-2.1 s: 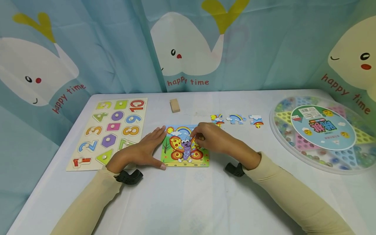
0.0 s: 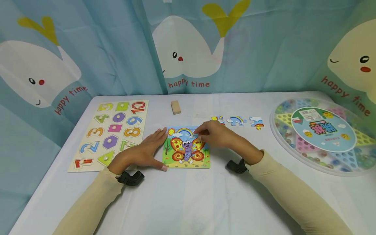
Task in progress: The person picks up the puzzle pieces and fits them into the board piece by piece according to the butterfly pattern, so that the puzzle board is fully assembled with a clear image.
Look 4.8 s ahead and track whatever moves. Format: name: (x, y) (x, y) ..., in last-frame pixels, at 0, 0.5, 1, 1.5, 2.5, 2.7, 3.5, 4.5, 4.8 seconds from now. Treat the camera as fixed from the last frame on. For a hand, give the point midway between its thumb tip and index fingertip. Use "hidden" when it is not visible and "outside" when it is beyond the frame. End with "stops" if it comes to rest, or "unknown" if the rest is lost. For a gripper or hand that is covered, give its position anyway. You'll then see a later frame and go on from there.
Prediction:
right hand: (204, 137) (209, 133) (217, 124) (223, 119) (224, 119) (224, 120) (224, 120) (226, 116) (226, 115)

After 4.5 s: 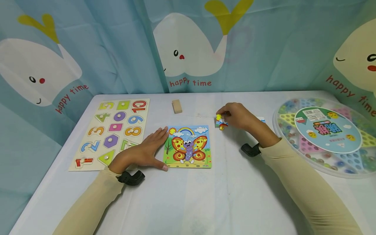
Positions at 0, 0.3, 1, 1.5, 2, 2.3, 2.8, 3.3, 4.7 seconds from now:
sun puzzle piece: (221, 122) (220, 122) (212, 121) (202, 123) (191, 126) (185, 127) (175, 131) (173, 133) (174, 134)
right hand: (228, 115) (228, 115) (220, 114) (209, 116) (197, 119) (191, 121) (182, 125) (179, 128) (181, 130)

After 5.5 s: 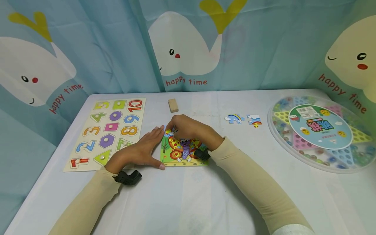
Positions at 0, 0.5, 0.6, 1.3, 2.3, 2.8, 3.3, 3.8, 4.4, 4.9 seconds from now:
right hand: (177, 134) (178, 133) (178, 133) (180, 128) (202, 120) (216, 116) (232, 114) (238, 113) (239, 116) (240, 117)

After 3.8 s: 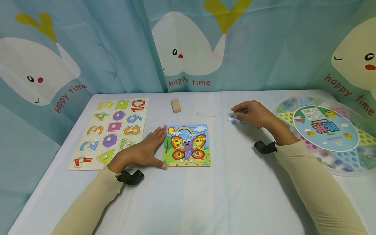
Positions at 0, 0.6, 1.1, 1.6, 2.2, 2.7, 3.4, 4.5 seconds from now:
rainbow puzzle piece: (236, 119) (235, 119) (235, 119) (235, 119) (234, 119) (232, 119) (225, 118) (208, 119)
right hand: (241, 113) (242, 116) (243, 118) (243, 117) (241, 117) (240, 115) (233, 113) (216, 116)

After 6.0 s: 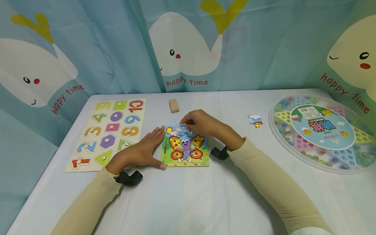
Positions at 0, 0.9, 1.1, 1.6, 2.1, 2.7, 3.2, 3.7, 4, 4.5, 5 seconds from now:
right hand: (191, 126) (188, 128) (188, 128) (188, 128) (189, 128) (189, 131) (190, 130) (193, 124) (198, 123) (212, 117) (229, 113)

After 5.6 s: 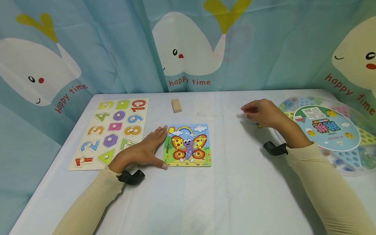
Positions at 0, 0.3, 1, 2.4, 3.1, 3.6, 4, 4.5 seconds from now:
cloud and wing-tip puzzle piece: (258, 124) (258, 124) (257, 121) (253, 120) (242, 117) (235, 118) (228, 119) (218, 122)
right hand: (252, 112) (258, 113) (260, 119) (256, 115) (248, 111) (241, 111) (235, 112) (226, 115)

